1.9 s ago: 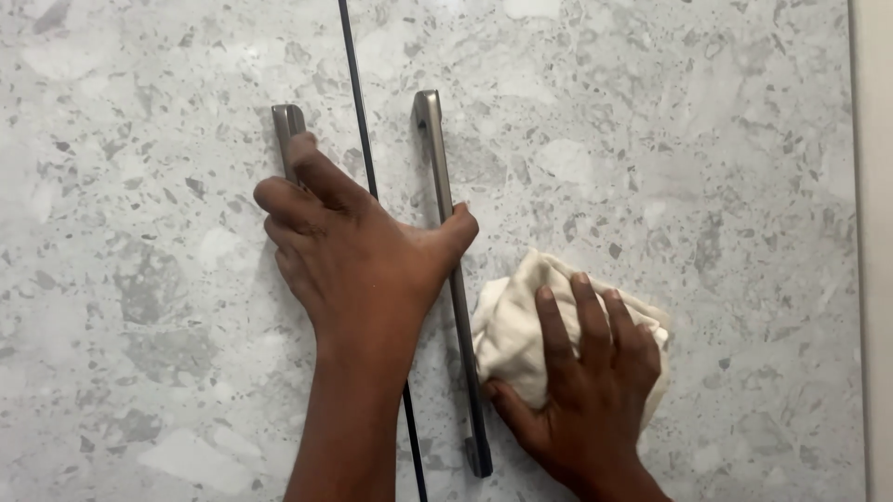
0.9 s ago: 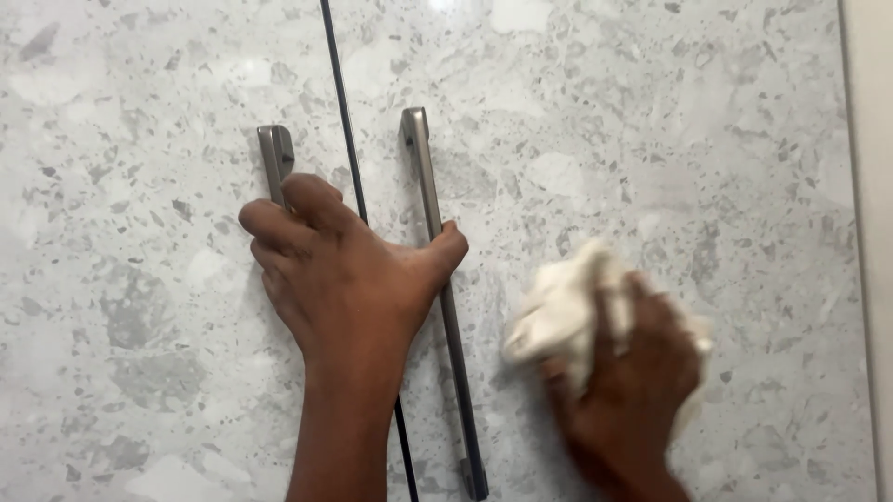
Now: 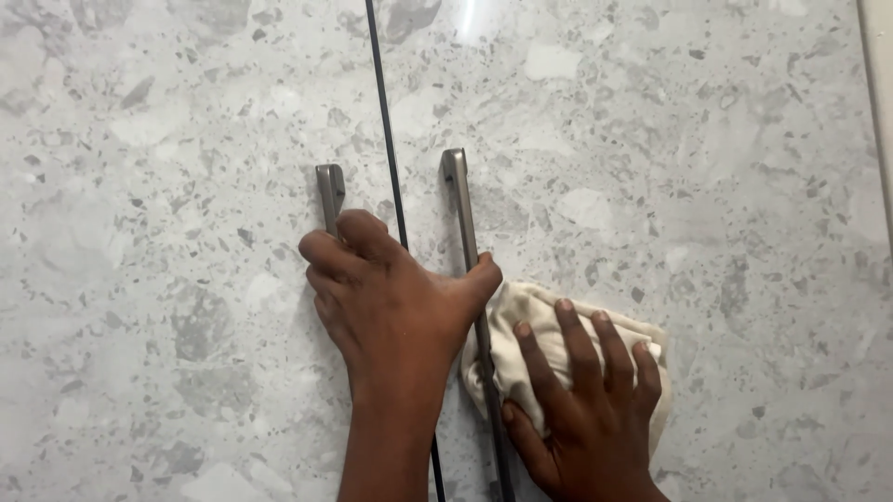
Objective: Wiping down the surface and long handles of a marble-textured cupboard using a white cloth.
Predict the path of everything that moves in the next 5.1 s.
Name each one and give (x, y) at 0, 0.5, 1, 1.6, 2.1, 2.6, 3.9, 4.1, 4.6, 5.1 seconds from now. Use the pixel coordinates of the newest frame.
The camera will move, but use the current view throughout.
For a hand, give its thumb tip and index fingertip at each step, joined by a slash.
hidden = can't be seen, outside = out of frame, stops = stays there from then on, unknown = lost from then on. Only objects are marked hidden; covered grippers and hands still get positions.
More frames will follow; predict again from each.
white cloth: (565, 360) (756, 327) (654, 354) (822, 340) (738, 334) (644, 397) (576, 364) (576, 412) (675, 335) (575, 384)
left hand: (482, 267)/(357, 231) (477, 268)/(353, 234) (475, 268)/(348, 233) (473, 279)/(339, 236) (478, 309)/(367, 284) (489, 306)/(370, 276) (480, 295)/(354, 266) stops
right hand: (512, 397)/(531, 324) (754, 400)/(789, 323) (581, 472)/(612, 403) (788, 372)/(788, 304) (674, 433)/(710, 371) (629, 411)/(632, 355) (523, 410)/(556, 336) (531, 455)/(563, 382) (638, 366)/(699, 307) (524, 420)/(580, 356)

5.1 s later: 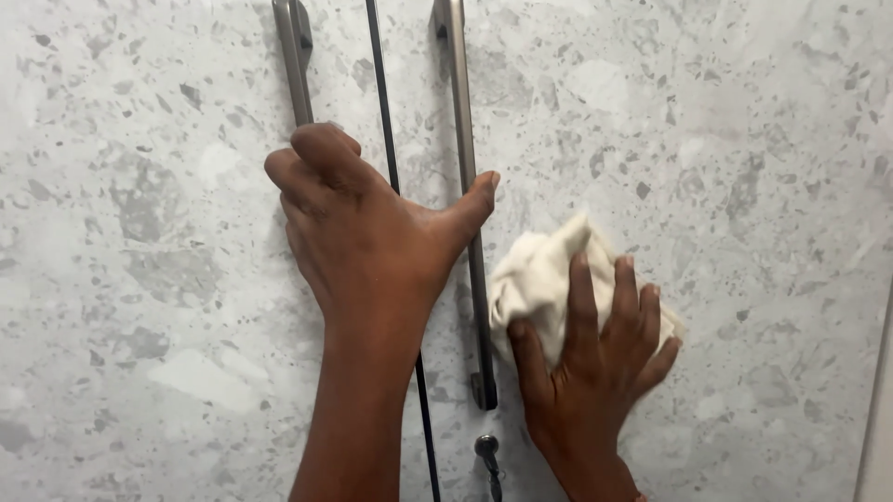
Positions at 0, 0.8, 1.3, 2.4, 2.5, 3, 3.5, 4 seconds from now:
white cloth: (572, 293) (627, 260) (485, 272) (512, 268) (507, 287) (520, 271) (567, 298) (701, 259)
left hand: (480, 192)/(334, 148) (447, 184)/(318, 157) (391, 160)/(331, 172) (483, 266)/(457, 226) (475, 275)/(452, 246) (508, 214)/(448, 183) (517, 208)/(455, 209) (471, 230)/(414, 243)
right hand: (516, 327)/(579, 265) (614, 256)/(653, 241) (443, 324)/(459, 259) (466, 335)/(492, 243) (463, 346)/(489, 257) (518, 302)/(528, 232) (512, 325)/(538, 260) (646, 286)/(696, 219)

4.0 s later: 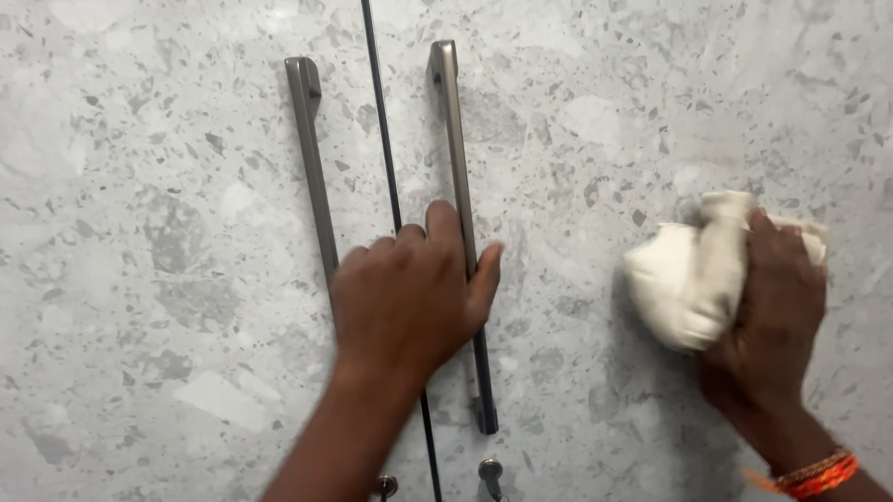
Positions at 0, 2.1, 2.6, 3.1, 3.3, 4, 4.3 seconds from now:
white cloth: (714, 269) hidden (643, 257) (816, 240) (779, 238) (836, 279) (793, 330)
left hand: (484, 243)/(430, 256) (357, 370)/(470, 302) (324, 304)/(461, 226) (306, 310)/(454, 234) (303, 314)/(451, 225) (299, 315)/(451, 228) (287, 320)/(449, 231)

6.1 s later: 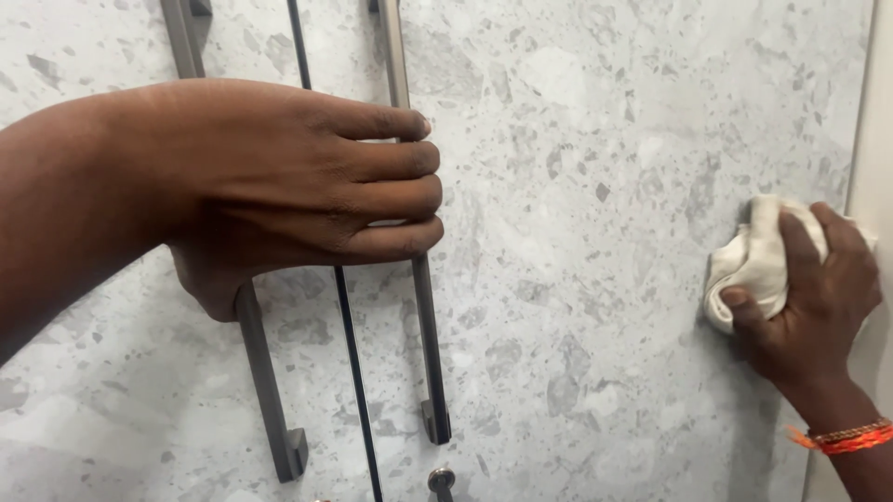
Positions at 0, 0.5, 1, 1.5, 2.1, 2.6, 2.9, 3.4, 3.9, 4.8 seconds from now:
white cloth: (776, 265) (745, 238) (611, 239) (553, 297) (693, 315) (761, 295) (716, 281) (617, 250) (593, 277) (562, 235)
left hand: (259, 301)/(420, 205) (246, 313)/(428, 206) (256, 297)/(444, 205) (247, 298)/(437, 202) (253, 297)/(427, 200) (241, 316)/(429, 204) (264, 287)/(440, 207) (277, 291)/(451, 203) (265, 289)/(448, 202) (330, 304)/(483, 237)
right hand: (719, 293)/(780, 220) (685, 255)/(754, 191) (523, 262)/(593, 171) (451, 360)/(487, 257) (628, 354)/(675, 271) (721, 317)/(766, 274) unknown

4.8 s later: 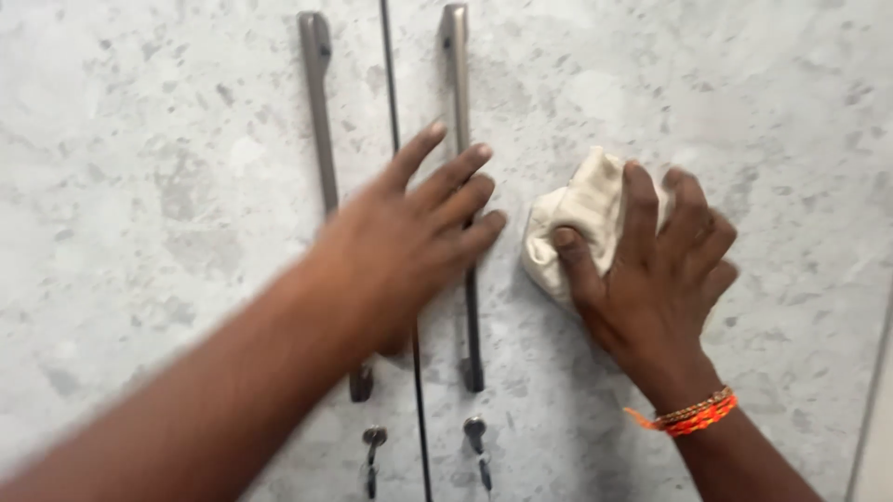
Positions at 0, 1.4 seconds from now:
left hand: (383, 276)/(517, 227) (667, 199)/(630, 170)
right hand: (554, 242)/(625, 173) (793, 225)/(886, 127)

